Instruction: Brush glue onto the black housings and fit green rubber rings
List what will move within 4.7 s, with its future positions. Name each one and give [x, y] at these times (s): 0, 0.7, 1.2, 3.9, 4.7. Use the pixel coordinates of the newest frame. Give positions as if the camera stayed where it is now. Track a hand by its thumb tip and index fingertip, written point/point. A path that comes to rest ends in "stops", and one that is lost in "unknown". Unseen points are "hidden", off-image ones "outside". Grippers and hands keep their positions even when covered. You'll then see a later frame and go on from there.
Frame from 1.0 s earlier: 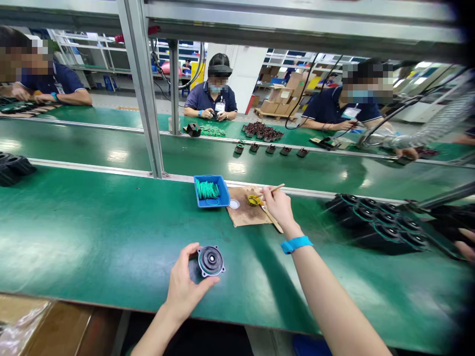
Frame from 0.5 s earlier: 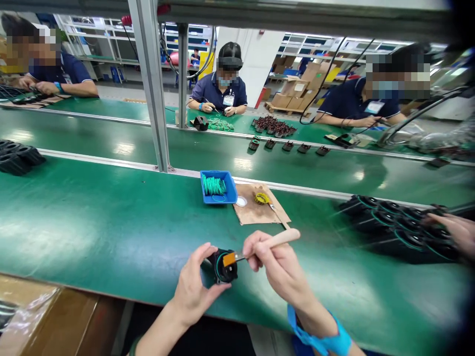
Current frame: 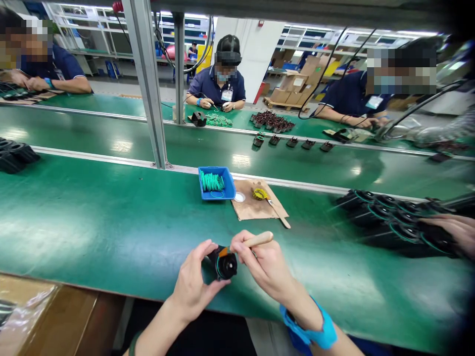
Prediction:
black housing with green ring: [222, 264] [219, 263] [221, 260] [396, 232] [390, 239]
wooden-handled glue brush: [246, 244] [244, 259] [248, 240] [443, 310] hidden
left hand: [227, 277]/[208, 242] [227, 274]/[209, 241] [225, 273]/[205, 238] [353, 243]/[354, 218] [369, 247]/[384, 230]
right hand: [236, 242]/[239, 268] [232, 257]/[231, 276] [238, 236]/[240, 261] [452, 299]/[471, 290] outside

